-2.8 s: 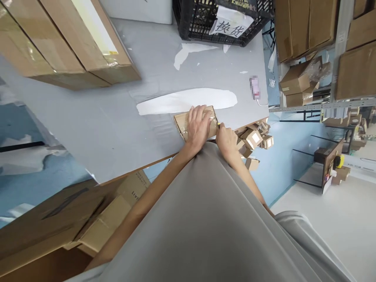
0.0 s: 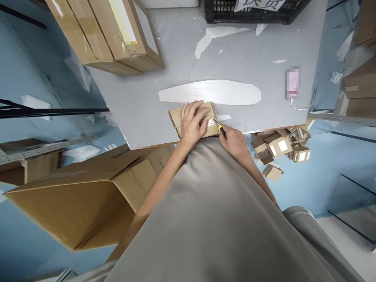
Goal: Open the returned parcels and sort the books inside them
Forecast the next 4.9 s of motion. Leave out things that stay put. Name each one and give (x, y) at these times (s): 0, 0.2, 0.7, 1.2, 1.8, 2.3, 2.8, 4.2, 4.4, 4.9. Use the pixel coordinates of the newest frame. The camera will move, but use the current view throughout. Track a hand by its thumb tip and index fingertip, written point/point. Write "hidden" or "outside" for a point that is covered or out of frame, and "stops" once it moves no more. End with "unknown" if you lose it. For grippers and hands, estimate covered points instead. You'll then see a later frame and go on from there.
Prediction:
yellow and black utility knife: (222, 129) (228, 122) (221, 117) (219, 117) (223, 119) (232, 118) (220, 113) (207, 117) (230, 113) (244, 108)
left hand: (211, 117)/(210, 111) (211, 116)/(209, 110) (211, 116)/(208, 111) (211, 118)/(208, 111) (198, 122)/(196, 111) (169, 123)/(168, 108) (172, 122)/(173, 113) (181, 127)/(181, 114) (181, 127)/(181, 114) (180, 124)/(176, 115)
right hand: (222, 132)/(219, 130) (221, 123)/(220, 122) (217, 120)/(215, 118) (216, 119)/(216, 119) (215, 112)/(217, 115) (218, 112)/(226, 111) (211, 112)/(213, 106) (185, 121)/(185, 120) (208, 116)/(209, 116) (234, 111)/(229, 112)

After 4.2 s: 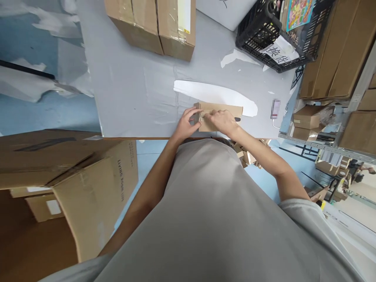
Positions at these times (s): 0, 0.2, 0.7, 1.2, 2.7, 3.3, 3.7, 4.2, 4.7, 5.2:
small cardboard parcel box: (220, 116) (219, 117) (215, 117) (214, 117) (229, 117) (229, 116) (228, 117) (229, 119) (227, 118) (227, 115)
yellow and black utility knife: (234, 119) (249, 120) (255, 118) (248, 118) (250, 127) (220, 126) (216, 126) (216, 132) (224, 138) (249, 126)
left hand: (200, 123)/(202, 111) (199, 123)/(201, 111) (199, 120)/(197, 110) (203, 113)/(191, 111) (216, 107)/(214, 100) (217, 109)/(216, 104) (217, 110)/(217, 105) (216, 111)/(217, 107) (214, 108)/(215, 102) (242, 119)/(243, 117)
right hand: (214, 118)/(207, 117) (231, 118)/(226, 119) (249, 119)/(241, 119) (245, 119)/(241, 120) (244, 120)/(241, 124) (217, 126)/(214, 129) (215, 128)/(215, 129) (216, 133)/(214, 134) (225, 139)/(223, 140) (249, 127)/(244, 124)

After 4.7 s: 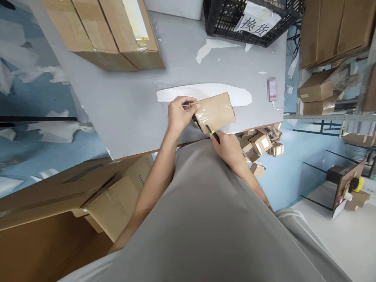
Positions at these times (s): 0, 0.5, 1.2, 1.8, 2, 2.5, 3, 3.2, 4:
yellow and black utility knife: (214, 135) (236, 117) (229, 116) (230, 114) (230, 112) (238, 126) (251, 120) (251, 112) (238, 103)
left hand: (196, 106)/(196, 99) (228, 110)/(230, 108) (227, 109)/(227, 108) (232, 116)/(230, 110) (233, 120)/(231, 110) (236, 123)/(231, 111) (235, 124)/(231, 110) (228, 114)/(223, 103) (212, 112)/(191, 101)
right hand: (213, 136)/(213, 137) (238, 117)/(233, 114) (234, 117)/(229, 113) (234, 119)/(232, 111) (234, 118)/(232, 110) (240, 129)/(239, 125) (251, 120)/(251, 115) (251, 112)/(252, 108) (236, 102)/(233, 97)

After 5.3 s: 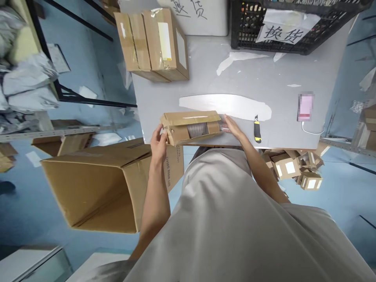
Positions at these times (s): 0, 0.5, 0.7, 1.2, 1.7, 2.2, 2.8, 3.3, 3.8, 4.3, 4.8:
small cardboard parcel box: (192, 128) (190, 123) (201, 120) (195, 115) (202, 118) (203, 117) (203, 117) (203, 117) (203, 117) (203, 117) hidden
translucent white packing sheet: (197, 129) (197, 129) (197, 129) (197, 129) (197, 129) (197, 129) (204, 119) (202, 124) (192, 129) (197, 121) (192, 116)
right hand: (224, 114)/(220, 116) (215, 121)/(217, 117) (223, 121)/(229, 119) (223, 108)/(232, 102) (207, 108)/(221, 91) (229, 111)/(235, 97) (221, 122)/(219, 115) (214, 124)/(211, 119) (208, 129)/(206, 128) (210, 117)/(207, 115) (217, 106)/(214, 105)

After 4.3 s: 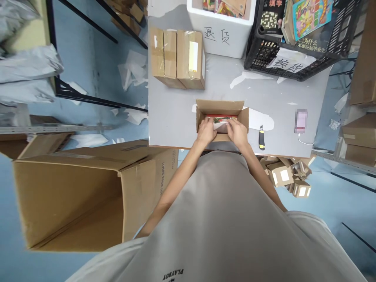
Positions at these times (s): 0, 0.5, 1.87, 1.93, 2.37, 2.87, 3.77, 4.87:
small cardboard parcel box: (222, 121) hidden (225, 125) (225, 126) (221, 127) (221, 129) (214, 128) (214, 128)
translucent white packing sheet: (221, 126) (227, 122) (256, 120) (256, 120) (258, 133) stops
book with American flag cover: (221, 120) (221, 120) (221, 120) (221, 120) (221, 120) (221, 127) (216, 121) (174, 132)
right hand: (227, 124)/(223, 122) (238, 115)/(233, 114) (258, 119)/(265, 111) (258, 119)/(263, 110) (233, 130)/(230, 125) (223, 146)/(225, 130) (227, 130)/(221, 122) (212, 140)/(217, 136)

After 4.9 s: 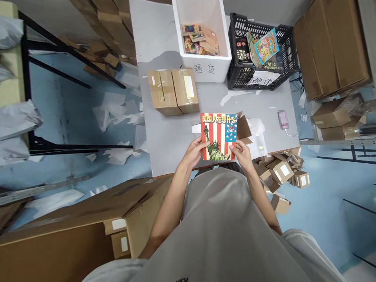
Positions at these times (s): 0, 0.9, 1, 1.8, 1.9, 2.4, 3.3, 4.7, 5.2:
book with American flag cover: (219, 137) (240, 133) (242, 135) (243, 127) (241, 132) (239, 133) (239, 139) (251, 127) (241, 131)
left hand: (212, 142)/(211, 136) (244, 147)/(240, 139) (237, 141)/(226, 132) (245, 145)/(243, 136) (243, 145)/(238, 134) (231, 141)/(224, 140) (227, 143)/(224, 140) (256, 142)/(254, 126) unknown
right hand: (230, 145)/(230, 143) (243, 136)/(236, 137) (247, 136)/(239, 136) (241, 139)/(234, 134) (247, 134)/(239, 135) (249, 133)/(240, 132) (252, 132)/(245, 132) unknown

